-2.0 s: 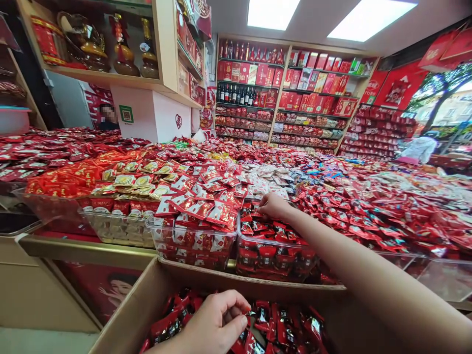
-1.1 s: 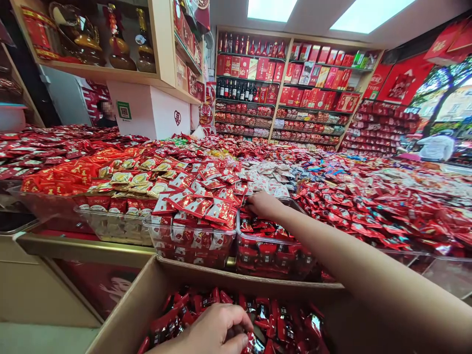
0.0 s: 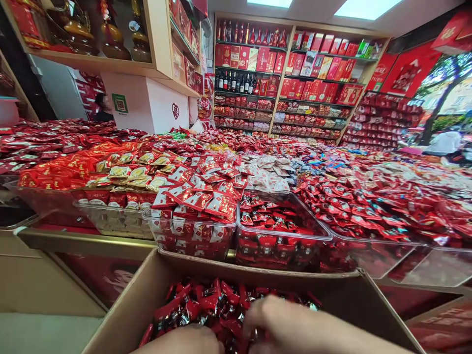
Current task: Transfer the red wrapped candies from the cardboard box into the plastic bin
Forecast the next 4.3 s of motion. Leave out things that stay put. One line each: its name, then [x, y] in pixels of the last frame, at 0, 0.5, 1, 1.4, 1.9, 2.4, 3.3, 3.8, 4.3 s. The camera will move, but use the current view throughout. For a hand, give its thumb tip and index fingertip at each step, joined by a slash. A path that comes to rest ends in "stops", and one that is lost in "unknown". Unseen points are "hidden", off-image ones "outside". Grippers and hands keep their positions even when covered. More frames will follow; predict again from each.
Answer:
red and black wrapped candy: hidden [254, 325] [256, 298] [252, 300] hidden hidden [261, 278] [251, 272] hidden
open cardboard box of candies: [249, 307] [249, 307] [249, 307] [249, 307] [263, 280] [245, 306] stops
right hand: [260, 347]/[250, 347] outside [268, 312]/[265, 301] [265, 321]/[257, 302] unknown

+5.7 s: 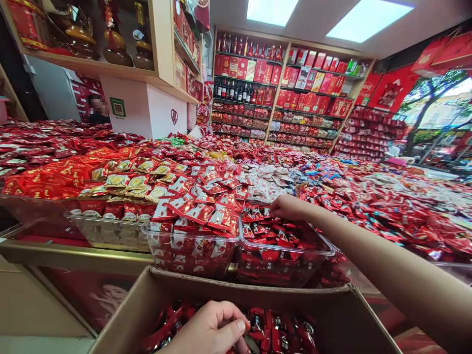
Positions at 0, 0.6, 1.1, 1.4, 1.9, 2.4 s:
left hand: [250, 319]/[249, 331] [248, 324]/[248, 336] [248, 329]/[247, 336] [244, 326]/[245, 335] stops
right hand: [274, 214]/[273, 215] [283, 227]/[281, 225] [272, 224]/[277, 221] [271, 224]/[269, 211] [259, 217]/[262, 210] [249, 221]/[250, 211]

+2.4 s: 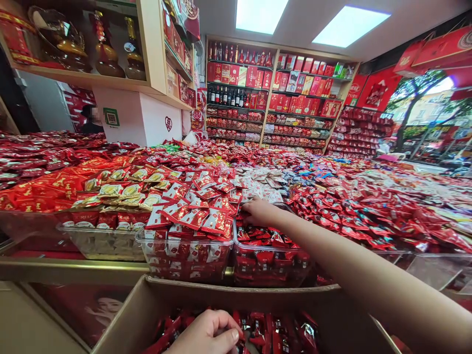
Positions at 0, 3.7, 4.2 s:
left hand: [242, 331]/[240, 339] outside outside/[252, 329]
right hand: [245, 225]/[245, 215] outside outside

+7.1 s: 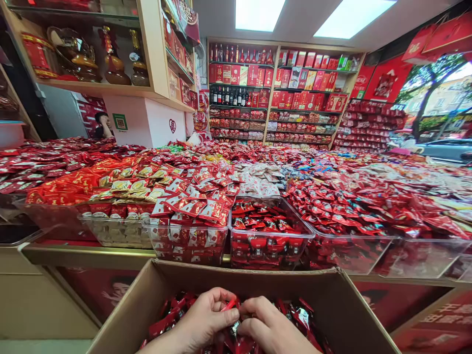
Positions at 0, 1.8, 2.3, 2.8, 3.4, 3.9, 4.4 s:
red and black wrapped candy: [233, 308] [235, 222] hidden hidden hidden hidden hidden
red and black wrapped candy: hidden hidden hidden hidden [242, 310] [235, 291] [243, 205]
right hand: [247, 352]/[238, 331] [236, 221]/[240, 221] [237, 215]/[245, 215] [250, 210]/[253, 209] [253, 297]/[245, 297] [247, 305]/[238, 300] [251, 214]/[250, 216]

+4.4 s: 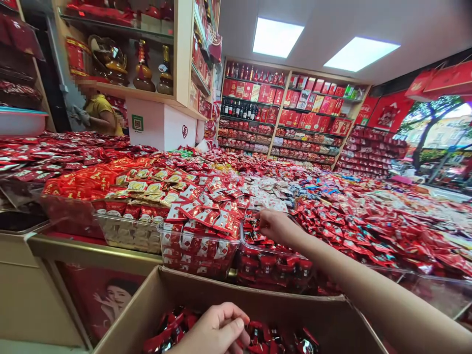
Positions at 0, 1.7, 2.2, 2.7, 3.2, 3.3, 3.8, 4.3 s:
red and black wrapped candy: hidden hidden [260, 336] [258, 331] [258, 325] [257, 322] [254, 317] [283, 274]
left hand: [247, 320]/[247, 326] outside [256, 343]/[256, 328] [251, 324]/[253, 339] [251, 308]/[256, 304] [253, 315]/[254, 302] [252, 318]/[253, 308] [242, 297]/[249, 311]

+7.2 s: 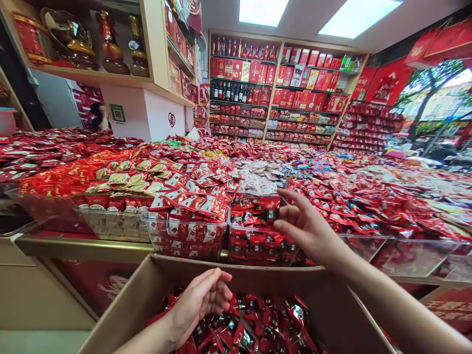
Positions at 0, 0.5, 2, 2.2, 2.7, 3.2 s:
red and black wrapped candy: [270, 209] [263, 215] [248, 220] stops
left hand: [219, 271]/[231, 280] [229, 284]/[233, 287] [229, 293]/[232, 290] [229, 294]/[232, 291] stops
right hand: [276, 227]/[273, 200] [270, 221]/[265, 220] [259, 226]/[249, 227] [257, 228]/[250, 231] [258, 229]/[253, 232] [257, 230]/[258, 234]

